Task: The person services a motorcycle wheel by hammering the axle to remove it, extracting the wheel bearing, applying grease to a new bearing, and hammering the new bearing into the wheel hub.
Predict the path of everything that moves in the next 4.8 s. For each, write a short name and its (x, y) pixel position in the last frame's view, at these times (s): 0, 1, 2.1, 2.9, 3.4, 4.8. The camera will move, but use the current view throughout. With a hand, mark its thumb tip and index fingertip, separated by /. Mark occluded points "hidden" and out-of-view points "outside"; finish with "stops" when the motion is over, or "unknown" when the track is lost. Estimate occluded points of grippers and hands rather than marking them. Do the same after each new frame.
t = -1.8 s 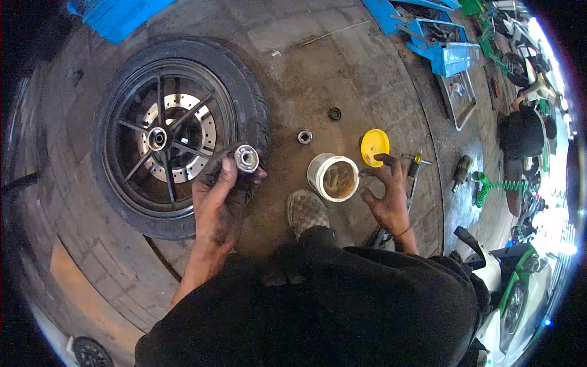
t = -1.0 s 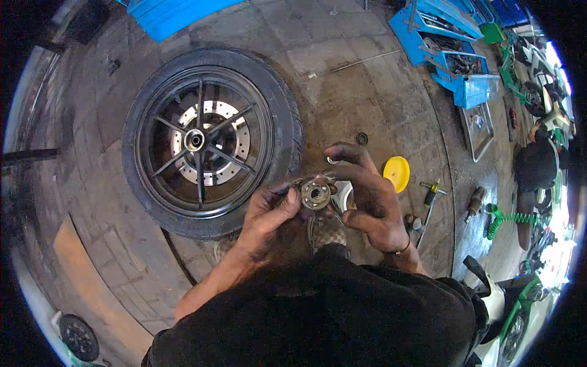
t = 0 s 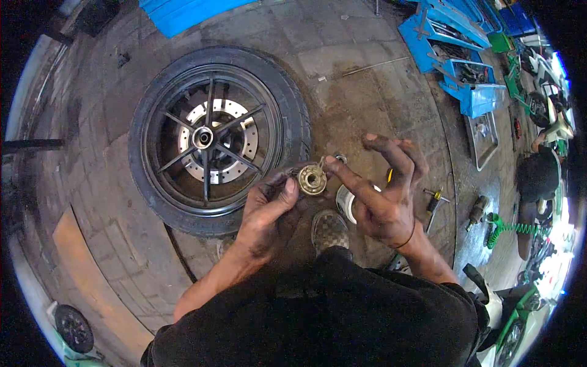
steel wheel bearing: (312, 180) (306, 185) (114, 194) (160, 179) (222, 169) (292, 181)
left hand: (293, 179)/(313, 170) (290, 186)/(300, 169) (117, 206)/(127, 187) (155, 190)/(167, 173) (193, 175)/(207, 159) (292, 188)/(290, 176)
right hand: (366, 189)/(333, 172) (345, 193)/(309, 162) (220, 162)/(206, 137) (344, 143)/(349, 123) (430, 204)/(438, 192) (306, 180)/(331, 153)

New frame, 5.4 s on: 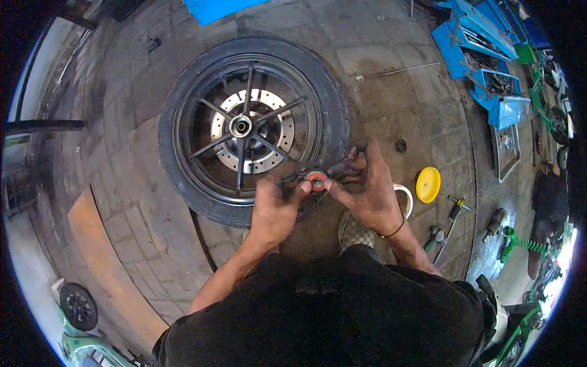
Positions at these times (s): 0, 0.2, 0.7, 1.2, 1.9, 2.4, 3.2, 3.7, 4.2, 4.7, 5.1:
steel wheel bearing: (316, 180) (298, 177) (243, 130) (241, 128) (239, 126) (234, 130) stops
orange bearing seal: (316, 182) (299, 179) (246, 130) (245, 129) (234, 125) (235, 126) stops
green-handled ball-peen hammer: (432, 240) (432, 240) (432, 240) (432, 240) (432, 240) (433, 246) (203, 161) (161, 132) (108, 123) (154, 132) (248, 134)
left hand: (310, 186)/(304, 170) (293, 182)/(286, 166) (238, 137)/(234, 137) (243, 143)/(233, 123) (223, 134)/(219, 121) (205, 143)/(194, 129) (213, 164)/(199, 149) (211, 166)/(198, 152) (210, 167)/(197, 154) (211, 166)/(197, 155) (206, 167)/(193, 156)
right hand: (327, 184)/(351, 151) (309, 183)/(330, 149) (252, 130)/(274, 103) (248, 127)/(267, 96) (432, 222)/(451, 211) (411, 260)/(432, 260) (303, 168)/(315, 122) (290, 155)/(305, 92) (288, 135)/(296, 58) (273, 156)/(283, 90) (307, 165)/(320, 116)

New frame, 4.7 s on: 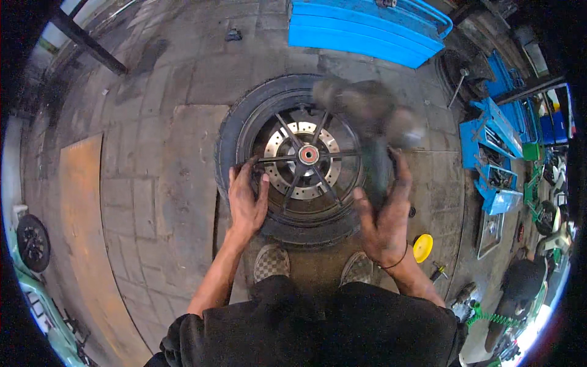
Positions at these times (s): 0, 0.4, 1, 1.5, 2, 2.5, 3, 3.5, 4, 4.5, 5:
green-handled ball-peen hammer: (374, 147) (362, 169) (466, 249) (463, 233) (409, 224) (345, 166) (345, 179) (345, 173) (349, 172) (348, 168) (348, 185)
chrome socket: (392, 217) (392, 217) (389, 209) (327, 158) (311, 151) (313, 152) (313, 158) (313, 154) (317, 152) (315, 150) (316, 159)
left hand: (268, 175)/(254, 159) (264, 174)/(252, 158) (388, 221)/(390, 213) (333, 172)/(336, 149) (309, 165)/(313, 132) (322, 164)/(302, 118) (325, 167)/(303, 118) (326, 164)/(303, 117) (325, 165)/(301, 117) (325, 164)/(300, 116) (314, 166)/(301, 121)
right hand: (358, 190)/(391, 149) (357, 205)/(381, 172) (424, 272)/(450, 259) (425, 258)/(450, 239) (375, 255)/(410, 217) (350, 203)/(372, 159) (349, 203)/(369, 170) (355, 204)/(372, 167) (360, 198)/(378, 169) (355, 207)/(372, 175) (345, 218)/(358, 192)

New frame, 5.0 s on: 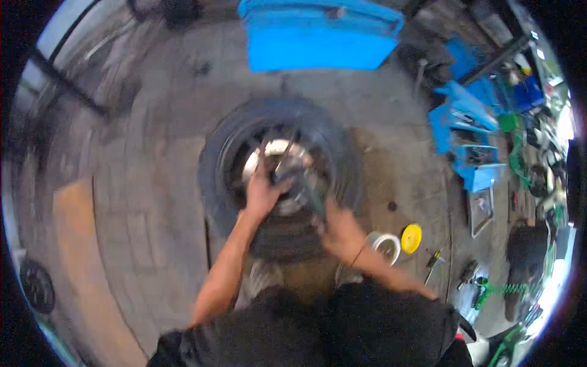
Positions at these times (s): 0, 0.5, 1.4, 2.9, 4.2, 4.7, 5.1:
motorcycle wheel with tire and brake disc: (282, 176) (282, 176) (282, 176) (282, 176) (282, 176) (275, 176) (267, 171)
green-handled ball-peen hammer: (310, 191) (425, 268) (406, 277) (406, 277) (306, 163) (376, 201) (414, 293)
chrome socket: (284, 174) (303, 171) (370, 204) stops
black rubber dust seal: (392, 206) (392, 206) (396, 205) hidden (278, 171) (278, 171) (270, 165)
left hand: (284, 181)/(263, 143) (314, 181)/(288, 143) (313, 225)/(306, 197) (320, 118)/(302, 85) (236, 205)/(204, 191) (320, 255)/(307, 210) (317, 198)/(281, 183)
right hand: (320, 222)/(327, 196) (404, 289)/(425, 275) (391, 208)/(399, 190) (409, 289)/(421, 281) (314, 185)/(328, 158) (373, 220)/(398, 198) (393, 303)/(413, 299)

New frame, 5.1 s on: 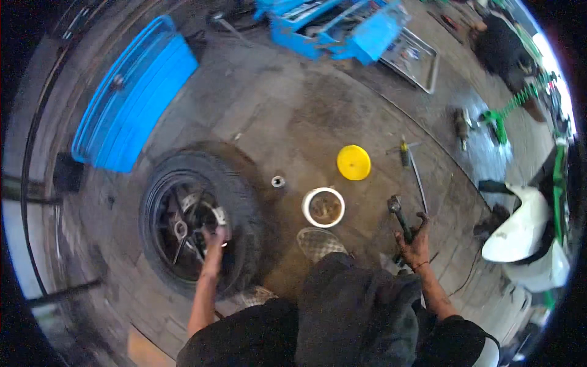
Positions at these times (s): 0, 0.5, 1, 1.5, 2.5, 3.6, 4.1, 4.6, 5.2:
motorcycle wheel with tire and brake disc: (199, 222) (139, 248) (179, 265) (184, 255) (183, 255) (187, 244) (191, 242) (182, 243) (180, 251)
green-handled ball-peen hammer: (402, 220) (410, 217) (394, 188) (402, 194) stops
black rubber dust seal: hidden hidden hidden hidden hidden hidden (347, 166) (331, 160) (170, 252)
white grease tub: (324, 207) (324, 207) (324, 207) (324, 207) (324, 207) (367, 116) stops
yellow plastic lid: (353, 162) (353, 162) (353, 162) (353, 162) (353, 162) (353, 162) (376, 157) stops
left hand: (221, 225)/(207, 226) (66, 301)/(73, 274) (161, 347)/(159, 324) (179, 301)/(178, 294) (198, 308)/(187, 310) (224, 265)/(207, 253) (226, 260)/(208, 248) (196, 284)/(178, 282) (191, 300)/(176, 298)
right hand: (399, 235)/(418, 215) (402, 231)/(420, 212) (340, 221)/(343, 193) (414, 207)/(422, 186) (427, 224)/(432, 213) (367, 127)/(399, 102) (367, 173)/(388, 138) (321, 173)/(325, 146) (180, 253)/(159, 240)

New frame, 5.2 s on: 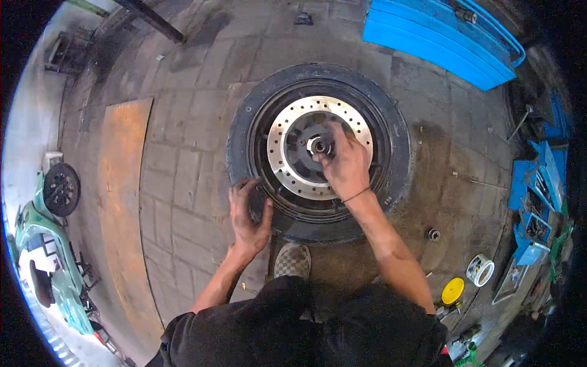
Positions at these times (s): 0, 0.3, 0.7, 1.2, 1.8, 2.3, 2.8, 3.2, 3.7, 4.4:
motorcycle wheel with tire and brake disc: (318, 152) (319, 154) (319, 154) (325, 154) (319, 152) (318, 152) (316, 151) (319, 145) (355, 179) (411, 225)
green-handled ball-peen hammer: (434, 317) (434, 317) (434, 317) (439, 318) (372, 186) (369, 145) (349, 149) (399, 214) (441, 326) (474, 305)
black rubber dust seal: (319, 146) (319, 145) (319, 145) (319, 145) (319, 145) (319, 145) (319, 145) (319, 145) (347, 171) hidden
left hand: (266, 200)/(257, 180) (316, 139)/(307, 107) (344, 109)/(335, 74) (252, 152)/(234, 132) (264, 165)/(246, 146) (264, 167)/(247, 148) (260, 166)/(241, 147) (274, 187)/(254, 166) (380, 218)/(399, 193) (425, 222)/(450, 197)
right hand: (321, 157)/(328, 124) (386, 190)/(410, 165) (426, 320)/(437, 319) (434, 320)/(435, 316) (368, 219)/(383, 196) (358, 176)/(374, 158) (346, 175)/(361, 159) (400, 238)/(419, 217) (426, 331)/(439, 333) (458, 298)/(467, 301)

